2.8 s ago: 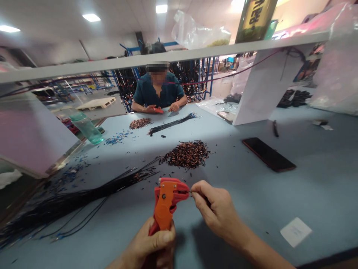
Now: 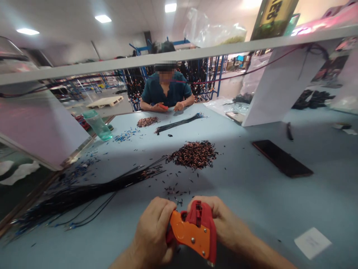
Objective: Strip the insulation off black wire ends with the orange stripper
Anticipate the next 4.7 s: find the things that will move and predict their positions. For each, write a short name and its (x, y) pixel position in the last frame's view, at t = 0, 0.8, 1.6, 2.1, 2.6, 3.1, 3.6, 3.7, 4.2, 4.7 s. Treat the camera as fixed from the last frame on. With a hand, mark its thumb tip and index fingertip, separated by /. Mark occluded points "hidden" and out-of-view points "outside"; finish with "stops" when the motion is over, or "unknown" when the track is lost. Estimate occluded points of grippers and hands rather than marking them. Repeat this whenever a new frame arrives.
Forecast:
orange and red wire stripper: (181, 230) (180, 228) (152, 200) (173, 212) (174, 214) (175, 217) stops
short black wire: hidden hidden (198, 193) (206, 189) (206, 192) (205, 195) (200, 195) stops
left hand: (175, 229)/(179, 211) (175, 230)/(176, 227) (164, 207)/(165, 212) (175, 245)/(184, 245) (176, 248)/(185, 246) (178, 252)/(186, 247) (176, 256)/(185, 252) (176, 257)/(184, 253) (178, 248)/(177, 253) (182, 245)/(177, 253)
right hand: (189, 221)/(200, 226) (191, 226)/(200, 229) (197, 195)/(197, 198) (205, 188)/(203, 194) (204, 192)/(202, 201) (201, 194)/(196, 199) (203, 193)/(198, 201) (204, 193)/(197, 202) (203, 194)/(197, 202) (203, 195)/(199, 205)

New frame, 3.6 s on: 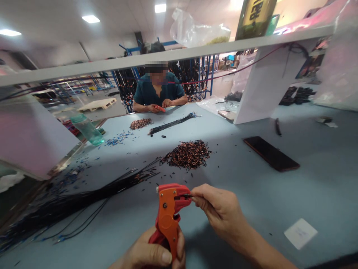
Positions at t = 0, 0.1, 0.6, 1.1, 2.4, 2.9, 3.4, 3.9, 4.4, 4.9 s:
orange and red wire stripper: (167, 222) (166, 223) (166, 223) (167, 223) (149, 201) (150, 203) (157, 212) (174, 227) (178, 230) (172, 233)
short black wire: (193, 197) (193, 197) (193, 197) (194, 196) (198, 188) (197, 192) (192, 199) (194, 203) (197, 207) (199, 212)
left hand: (169, 261)/(179, 256) (170, 262)/(179, 258) (172, 253)/(172, 257) (175, 250)/(172, 258) (158, 216)/(161, 226) (163, 224)/(169, 217) (167, 220)/(166, 214) (171, 229)/(173, 215) (169, 231)/(174, 215) (175, 238)/(174, 222)
right hand: (195, 194)/(191, 203) (196, 195)/(190, 204) (195, 195)/(190, 203) (195, 197)/(192, 207) (199, 188)/(198, 195) (194, 192)/(193, 199) (190, 200)/(190, 208) (188, 204)/(190, 210) (190, 223)/(193, 226) (185, 217)/(188, 227)

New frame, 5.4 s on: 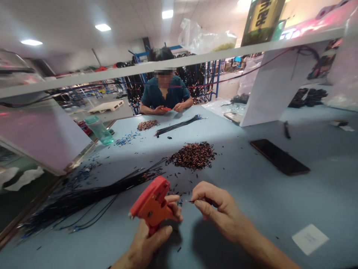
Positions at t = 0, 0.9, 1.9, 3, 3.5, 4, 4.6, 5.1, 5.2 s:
orange and red wire stripper: (156, 211) (173, 193) (136, 175) (175, 195) stops
short black wire: (199, 200) (204, 192) (206, 180) hidden hidden hidden hidden hidden hidden
left hand: (170, 225)/(174, 199) (175, 211)/(196, 203) (150, 175)/(153, 171) (172, 194)/(171, 188) (172, 196)/(172, 189) (173, 197)/(173, 189) (174, 197)/(174, 188) (173, 198)/(174, 197) (174, 198)/(174, 199)
right hand: (196, 200)/(193, 207) (200, 192)/(198, 198) (205, 181)/(206, 188) (180, 191)/(184, 196) (183, 191)/(183, 199) (182, 191)/(184, 199) (184, 195)/(185, 200) (185, 198)/(185, 203) (186, 199)/(186, 204)

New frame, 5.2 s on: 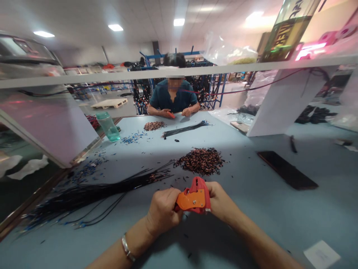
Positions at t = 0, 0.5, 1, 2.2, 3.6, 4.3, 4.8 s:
orange and red wire stripper: (186, 200) (180, 193) (186, 205) (178, 198) (186, 194) (182, 192) (182, 193)
short black wire: hidden (203, 186) hidden (206, 179) (206, 178) (207, 174) (209, 176)
left hand: (184, 201)/(183, 202) (181, 196)/(182, 190) (182, 205)/(187, 189) (178, 215)/(197, 212) (176, 210)/(198, 200) (186, 216)/(195, 200) (186, 216)/(194, 199)
right hand: (198, 202)/(198, 208) (196, 187)/(192, 190) (197, 185)/(194, 187) (204, 179)/(198, 184) (201, 179)/(197, 178) (209, 172)/(203, 176) (207, 176)/(203, 180)

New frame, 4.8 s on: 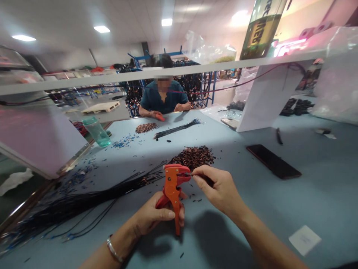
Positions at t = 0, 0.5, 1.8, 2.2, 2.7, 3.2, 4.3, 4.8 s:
short black wire: (197, 175) (197, 176) (198, 178) (198, 178) (198, 178) (197, 177) (191, 185) (190, 187)
left hand: (176, 217)/(185, 199) (176, 217)/(185, 201) (181, 219)/(180, 212) (183, 220)/(179, 214) (186, 219)/(178, 215) (183, 215)/(175, 211) (178, 210)/(181, 203) (179, 222)/(185, 213)
right hand: (196, 176)/(192, 179) (196, 177)/(191, 180) (196, 178)/(194, 184) (197, 177)/(194, 184) (198, 179)/(195, 186) (198, 178)/(194, 184) (190, 184)/(188, 192) (188, 189)/(185, 195)

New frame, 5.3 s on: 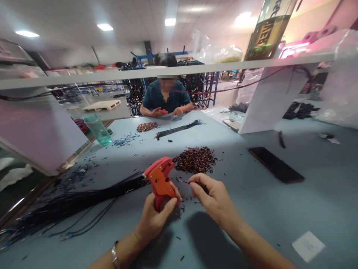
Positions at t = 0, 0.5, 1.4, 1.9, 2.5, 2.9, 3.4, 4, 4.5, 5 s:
orange and red wire stripper: (163, 188) (181, 202) (182, 202) (182, 202) (182, 201) (181, 200) (181, 199) (179, 200) (159, 181) (173, 190)
short black wire: (192, 183) hidden hidden hidden hidden hidden hidden (201, 196) (194, 182) (198, 178)
left hand: (177, 198)/(177, 193) (179, 208)/(181, 194) (178, 204)/(178, 191) (178, 204)/(179, 190) (178, 204)/(178, 190) (178, 203)/(178, 190) (175, 202)/(177, 195) (180, 203)/(176, 207) (172, 189)/(172, 189) (178, 209)/(184, 205)
right hand: (193, 183)/(191, 188) (185, 193)/(189, 200) (186, 201)/(189, 205) (190, 198)/(191, 202) (191, 198)/(191, 202) (192, 198)/(191, 203) (191, 200)/(191, 204) (190, 201)/(188, 203) (194, 185)/(192, 186) (197, 179)/(196, 184)

